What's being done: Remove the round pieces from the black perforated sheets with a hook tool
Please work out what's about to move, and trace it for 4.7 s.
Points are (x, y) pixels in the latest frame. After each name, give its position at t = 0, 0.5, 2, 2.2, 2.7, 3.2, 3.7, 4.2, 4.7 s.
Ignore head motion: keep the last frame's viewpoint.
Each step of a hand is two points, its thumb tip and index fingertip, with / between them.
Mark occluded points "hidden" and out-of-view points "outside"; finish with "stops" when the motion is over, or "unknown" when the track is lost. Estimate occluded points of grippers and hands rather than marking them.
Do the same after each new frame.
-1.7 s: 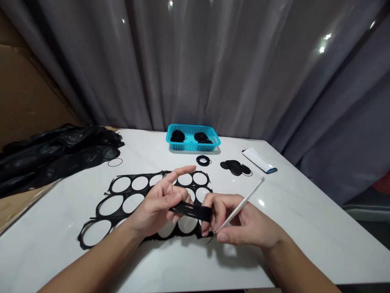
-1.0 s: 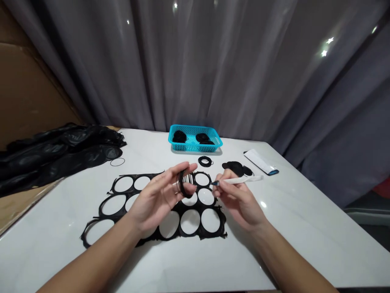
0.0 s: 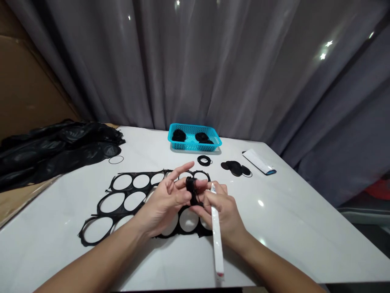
white hook tool: (216, 230) (239, 199) (220, 225) (213, 225) (226, 156) (210, 123) (201, 138) (201, 154) (190, 205)
bunch of black rubber rings: (193, 191) (198, 194) (190, 184) (196, 187) (198, 169) (208, 128) (202, 139) hidden hidden
black sheet with empty holes: (145, 206) (145, 206) (145, 206) (145, 206) (145, 206) (145, 206) (145, 206) (150, 205) (154, 203)
left hand: (189, 190)/(192, 165) (193, 200)/(196, 167) (169, 186)/(181, 156) (181, 190)/(183, 158) (170, 166)/(177, 162) (160, 181)/(167, 175) (156, 178)/(164, 174) (135, 181)/(138, 178) (132, 164)/(132, 164)
right hand: (191, 206)/(209, 213) (204, 185)/(222, 193) (198, 197)/(216, 205) (193, 199)/(211, 207) (199, 163)/(216, 160) (205, 125)/(211, 124) (199, 136)/(201, 136) (193, 145)/(201, 148) (181, 199)/(191, 196)

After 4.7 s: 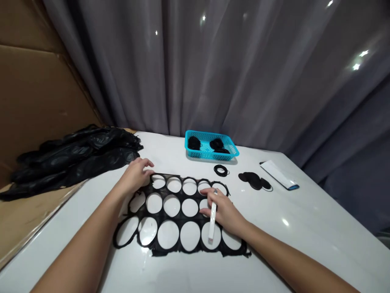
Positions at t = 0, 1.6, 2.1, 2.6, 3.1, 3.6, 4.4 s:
white hook tool: (213, 217) hidden hidden (336, 243) (325, 266) hidden (251, 197)
black sheet with empty holes: (178, 213) hidden hidden (331, 226) stops
black sheet with round pieces: hidden (86, 152) (87, 146) (87, 133) outside hidden (196, 220)
left hand: (153, 170)/(153, 170) (110, 151)/(106, 140) (99, 138)/(92, 139) (102, 66)/(111, 62) (231, 209)/(216, 170) (141, 241)/(142, 234) (160, 182)/(154, 183)

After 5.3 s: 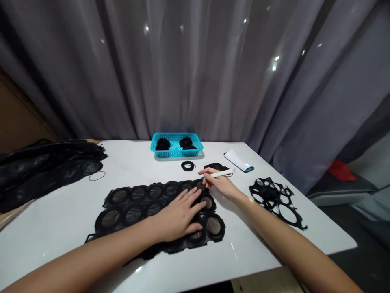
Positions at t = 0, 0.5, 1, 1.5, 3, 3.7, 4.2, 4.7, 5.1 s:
white hook tool: (218, 174) (214, 175) (214, 176) (228, 165) (245, 193) (237, 219) (242, 239) (241, 196) (236, 215)
thin black disc: (200, 186) (200, 186) (201, 185) (218, 166) hidden hidden hidden hidden hidden
thin black disc: (207, 203) (207, 203) (207, 203) (207, 203) (221, 197) hidden hidden hidden hidden
thin black disc: (213, 225) (213, 225) (213, 225) (213, 225) (213, 225) (216, 228) (219, 217) (208, 205) (199, 211)
left hand: (200, 228)/(205, 204) (198, 231)/(214, 210) (196, 230)/(214, 210) (196, 230)/(214, 210) (197, 256)/(214, 227) (199, 271)/(219, 236) (198, 271)/(219, 238) (200, 228)/(198, 230) (201, 217)/(200, 220)
right hand: (203, 174)/(201, 177) (201, 182)/(204, 185) (202, 183)/(205, 185) (219, 165)/(219, 169) (226, 191)/(226, 197) (219, 224)/(225, 230) (227, 218)/(222, 219) (216, 200)/(224, 208) (205, 211)/(210, 222)

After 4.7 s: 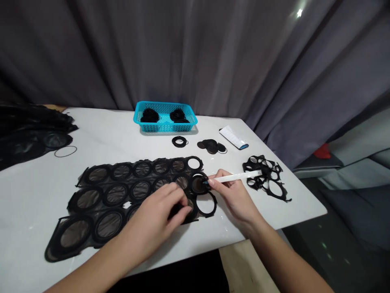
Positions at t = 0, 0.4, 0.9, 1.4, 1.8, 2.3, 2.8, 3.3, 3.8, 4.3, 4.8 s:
white hook tool: (236, 177) (230, 197) (229, 197) (234, 202) (233, 210) (231, 178) (224, 144) (216, 172) (215, 186) (218, 164) (233, 149)
thin black disc: (199, 185) (189, 191) (187, 192) (187, 191) (185, 191) (199, 171) (211, 147) hidden hidden hidden hidden
thin black rubber ring: hidden hidden hidden hidden hidden hidden hidden (180, 173) (179, 173) (188, 164) (211, 152)
left hand: (189, 210)/(188, 211) (191, 199)/(189, 202) (189, 194)/(187, 202) (189, 193)/(187, 203) (189, 196)/(187, 205) (176, 189)/(173, 200) (178, 165)/(175, 175) (181, 170)/(177, 177) (184, 173)/(178, 181) (179, 171)/(174, 178) (174, 167)/(170, 174)
right hand: (208, 181)/(216, 188) (196, 193)/(201, 203) (194, 193)/(196, 204) (193, 195)/(199, 208) (192, 196)/(196, 208) (208, 169)/(208, 176) (211, 144)/(214, 147) (184, 172)/(190, 179) (184, 175)/(186, 182) (199, 158)/(199, 162) (212, 148)/(216, 154)

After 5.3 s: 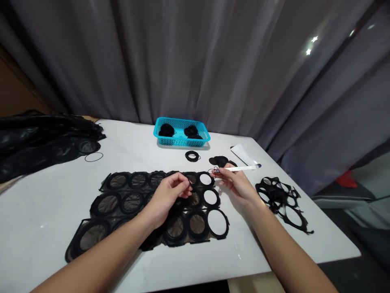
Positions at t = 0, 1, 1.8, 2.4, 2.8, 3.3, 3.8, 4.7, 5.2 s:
white hook tool: (239, 168) (215, 137) (166, 122) (204, 158) (218, 180) (218, 186) (223, 185) (220, 177) (216, 179)
thin black rubber ring: (214, 172) (192, 145) (159, 132) hidden hidden hidden hidden hidden hidden
small black rubber piece: hidden (183, 179) (174, 175) (174, 171) (187, 182) (187, 184) (188, 183) (184, 179) (183, 179)
left hand: (193, 181)/(188, 187) (184, 178)/(180, 184) (177, 176)/(176, 182) (177, 173)/(177, 178) (188, 183)/(188, 188) (188, 181)/(188, 186) (187, 185)/(184, 187) (180, 183)/(176, 181) (178, 179)/(178, 182)
right hand: (218, 169)/(226, 173) (196, 139)/(203, 144) (158, 132)/(160, 133) (179, 156)/(182, 162) (192, 180)/(197, 186) (191, 183)/(194, 188) (193, 184)/(198, 189) (194, 176)/(197, 182) (193, 179)/(199, 185)

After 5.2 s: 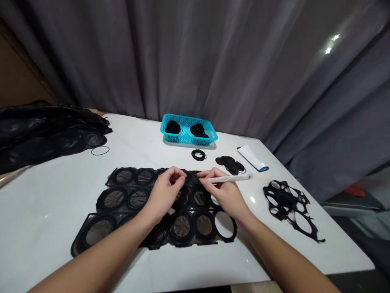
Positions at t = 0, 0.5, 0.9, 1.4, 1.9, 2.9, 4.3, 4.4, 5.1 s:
white hook tool: (227, 179) (208, 177) (212, 180) (209, 181) (237, 181) (231, 188) (227, 197) (222, 201) (255, 159)
small black rubber piece: (191, 177) (187, 176) (190, 176) (192, 177) (198, 176) (196, 174) (196, 175) (196, 176) (236, 163)
left hand: (187, 177)/(186, 180) (180, 180)/(182, 173) (185, 188)/(189, 177) (185, 189)/(193, 176) (196, 176)/(195, 175) (201, 176)/(196, 168) (198, 180)/(194, 166) (198, 180)/(194, 165) (192, 183)/(188, 159)
right hand: (203, 178)/(208, 184) (194, 178)/(197, 181) (195, 178)/(197, 182) (197, 182)/(199, 186) (207, 174)/(208, 178) (203, 180)/(206, 185) (202, 183)/(202, 188) (202, 184)/(200, 189) (239, 158)/(240, 163)

